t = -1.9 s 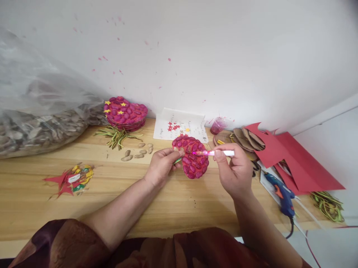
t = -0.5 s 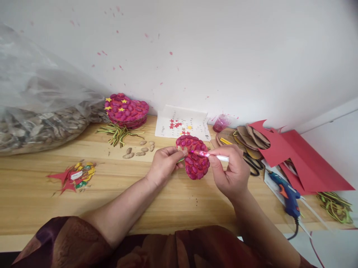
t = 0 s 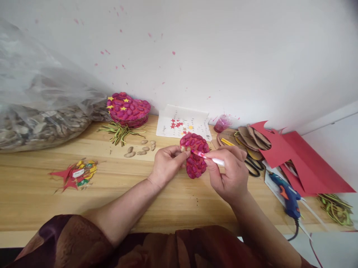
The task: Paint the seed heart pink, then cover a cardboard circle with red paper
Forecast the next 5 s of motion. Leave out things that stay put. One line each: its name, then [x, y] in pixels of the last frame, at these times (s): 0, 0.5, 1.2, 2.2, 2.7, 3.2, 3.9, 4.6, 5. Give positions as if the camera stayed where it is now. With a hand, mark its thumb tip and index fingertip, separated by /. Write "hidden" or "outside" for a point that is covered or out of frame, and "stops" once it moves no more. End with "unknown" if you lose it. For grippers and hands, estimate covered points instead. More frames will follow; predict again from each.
white-handled paintbrush: [206, 156] [205, 147] [196, 142] [202, 140] [207, 139] [217, 138] [225, 145] stops
right hand: [208, 159]/[208, 157] [205, 147]/[204, 149] [196, 141]/[197, 146] [204, 140]/[203, 143] [207, 140]/[206, 141] [218, 137]/[216, 139] [228, 144]/[226, 143] stops

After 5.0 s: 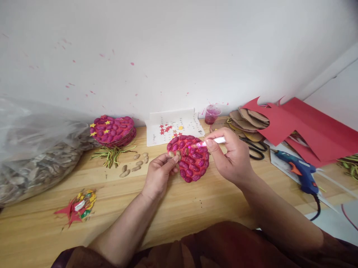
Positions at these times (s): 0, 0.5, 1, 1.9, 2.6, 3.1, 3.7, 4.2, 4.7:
white-handled paintbrush: [206, 143] [203, 146] [203, 149] [202, 149] [204, 146] [200, 151] [206, 143] [204, 145] [205, 145]
right hand: [208, 141]/[208, 142] [204, 147]/[203, 148] [202, 149]/[203, 150] [202, 149]/[203, 150] [206, 146]/[205, 147] [202, 150]/[200, 151] [208, 141]/[207, 142] stops

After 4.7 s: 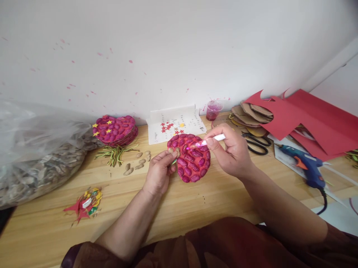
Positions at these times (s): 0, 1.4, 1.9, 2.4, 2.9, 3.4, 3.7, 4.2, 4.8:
white-handled paintbrush: [206, 141] [205, 143] [204, 144] [203, 147] [202, 149] [202, 147] [203, 145] stops
right hand: [208, 140]/[208, 140] [207, 142]/[207, 142] [206, 143]/[206, 146] [204, 147]/[204, 150] [204, 148]/[203, 150] [204, 146]/[203, 148] [205, 144]/[204, 146] [207, 143]/[206, 144] [208, 141]/[207, 143]

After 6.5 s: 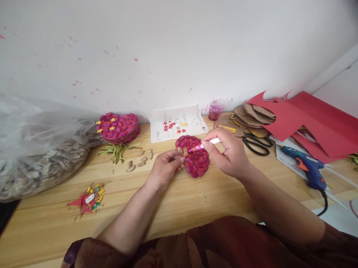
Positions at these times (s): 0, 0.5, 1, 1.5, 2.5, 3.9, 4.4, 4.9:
white-handled paintbrush: [204, 145] [203, 145] [203, 145] [203, 147] [199, 148] [221, 100] [223, 100] [199, 143]
right hand: [205, 144]/[205, 146] [205, 142]/[205, 146] [204, 143]/[205, 146] [204, 143]/[204, 147] [202, 149]/[200, 149] [218, 98]/[220, 102] [222, 98]/[224, 100] [201, 144]/[200, 141]

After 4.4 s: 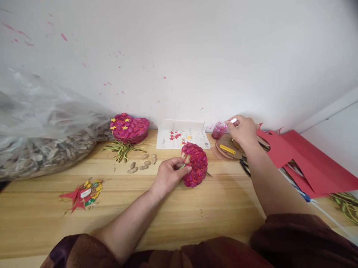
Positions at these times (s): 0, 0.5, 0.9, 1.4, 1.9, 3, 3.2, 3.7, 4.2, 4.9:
pink peanut-shell heart: [195, 165] [195, 165] [195, 167] [195, 168] [196, 168] [194, 168] [194, 168] [196, 169] [195, 170] [199, 172]
white-handled paintbrush: [228, 124] [209, 157] [205, 165] [202, 168] [201, 170] [198, 173] [199, 172] [203, 167] [203, 167] [207, 164]
left hand: [194, 167]/[190, 168] [195, 169]/[192, 167] [195, 170]/[194, 167] [195, 171]/[195, 169] [195, 171]/[193, 169] [193, 172]/[190, 155] [193, 172]/[190, 155] [195, 172]/[192, 157] [195, 173]/[192, 157] [198, 176]/[195, 160]
right hand: [228, 122]/[228, 123] [212, 158]/[210, 155] [206, 166]/[204, 164] [202, 169]/[201, 168] [200, 170]/[201, 169] [197, 172]/[198, 173] [199, 171]/[199, 173] [204, 167]/[204, 167] [204, 167]/[203, 168] [209, 164]/[209, 165]

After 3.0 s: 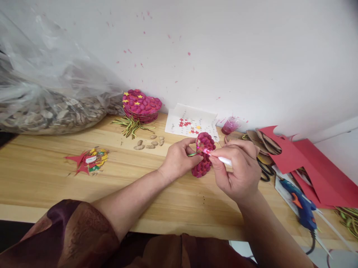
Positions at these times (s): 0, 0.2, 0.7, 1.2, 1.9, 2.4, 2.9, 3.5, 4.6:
pink peanut-shell heart: [204, 155] [203, 155] [206, 156] [205, 157] [209, 159] stops
white-handled paintbrush: [213, 155] [214, 154] [219, 151] [219, 151] [224, 148] [227, 149] [229, 149] [231, 148] [227, 152]
left hand: [203, 157]/[201, 142] [204, 157]/[201, 142] [206, 157]/[203, 144] [206, 158]/[202, 144] [209, 161]/[206, 147] [211, 163]/[205, 153] [209, 163]/[201, 151] [211, 165]/[205, 153] [210, 165]/[206, 153]
right hand: [212, 155]/[214, 155] [214, 154]/[216, 155] [220, 151]/[221, 151] [220, 151]/[220, 151] [226, 149]/[226, 149] [229, 148]/[228, 150] [230, 148]/[229, 151] [233, 148]/[230, 150] [228, 154]/[227, 154]

